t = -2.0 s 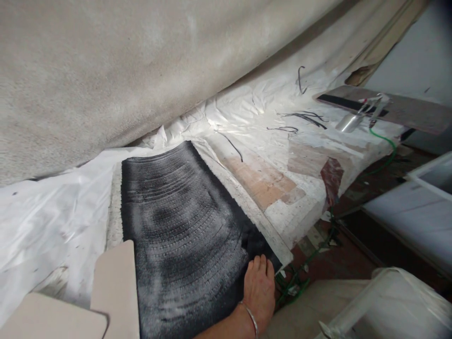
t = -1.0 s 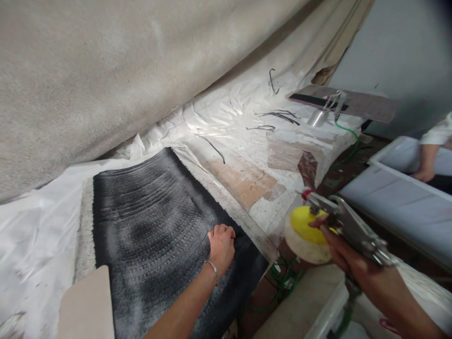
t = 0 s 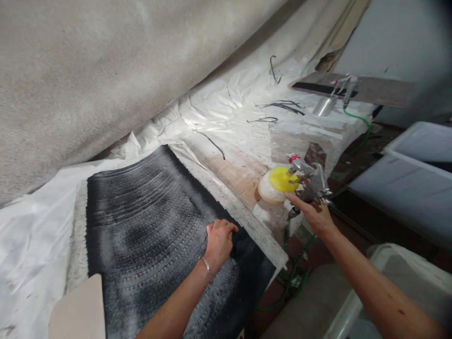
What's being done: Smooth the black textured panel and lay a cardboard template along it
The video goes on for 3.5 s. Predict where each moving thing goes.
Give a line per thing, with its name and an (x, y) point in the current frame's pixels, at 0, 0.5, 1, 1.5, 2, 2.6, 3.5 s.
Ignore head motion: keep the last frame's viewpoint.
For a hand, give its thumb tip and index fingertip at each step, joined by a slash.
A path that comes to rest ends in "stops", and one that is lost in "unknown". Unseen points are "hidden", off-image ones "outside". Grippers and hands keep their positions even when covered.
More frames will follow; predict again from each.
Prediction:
spray gun with yellow-lidded cup: (293, 184) (295, 172) (267, 171) stops
left hand: (231, 231)/(240, 234) (234, 232)/(242, 234) (229, 232)/(238, 232) (223, 236)/(235, 232) (221, 239)/(234, 234) (223, 236)/(234, 236) (246, 287)/(247, 266)
right hand: (288, 195)/(294, 186) (293, 173)/(297, 180) (266, 183)/(275, 174) (242, 237)/(238, 231) (241, 240)/(240, 241) (246, 238)/(247, 241) (246, 237)/(250, 235)

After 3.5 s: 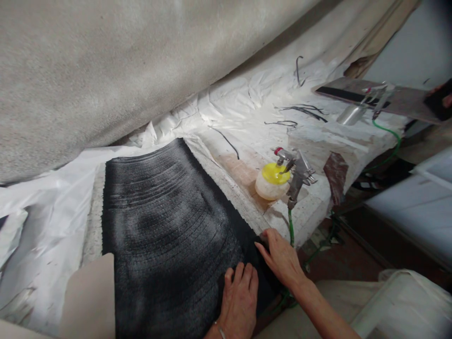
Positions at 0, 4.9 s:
left hand: (254, 290)/(256, 269) (277, 298)/(272, 275)

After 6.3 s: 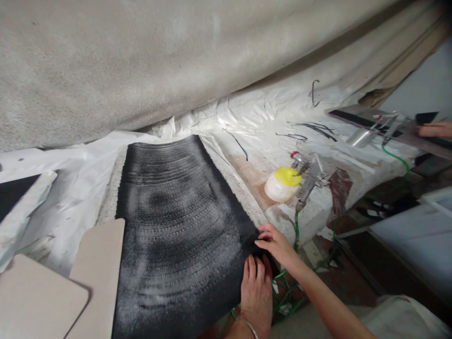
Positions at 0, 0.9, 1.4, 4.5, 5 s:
beige cardboard template: (37, 303) (37, 303) (37, 303) (183, 315) (259, 293)
left hand: (268, 277)/(263, 256) (272, 277)/(266, 261) (268, 277)/(263, 260) outside/(142, 325) (212, 315)/(229, 289)
right hand: (259, 240)/(259, 231) (258, 243)/(250, 241) (257, 239)/(254, 233) (220, 313)/(224, 285) (288, 271)/(285, 266)

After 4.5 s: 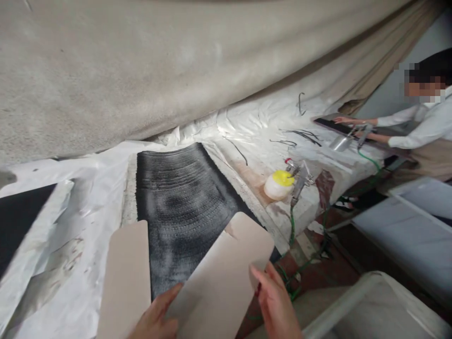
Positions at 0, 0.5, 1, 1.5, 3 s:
beige cardboard template: (220, 281) (268, 269) (268, 265) (271, 264) (266, 262)
left hand: (186, 316)/(193, 288) (236, 286)/(246, 267) (241, 284)/(249, 272) (247, 284)/(254, 275) (269, 272)/(267, 258)
right hand: (253, 267)/(248, 256) (290, 250)/(287, 248) (286, 246)/(285, 249) (288, 245)/(287, 249) (295, 244)/(297, 250)

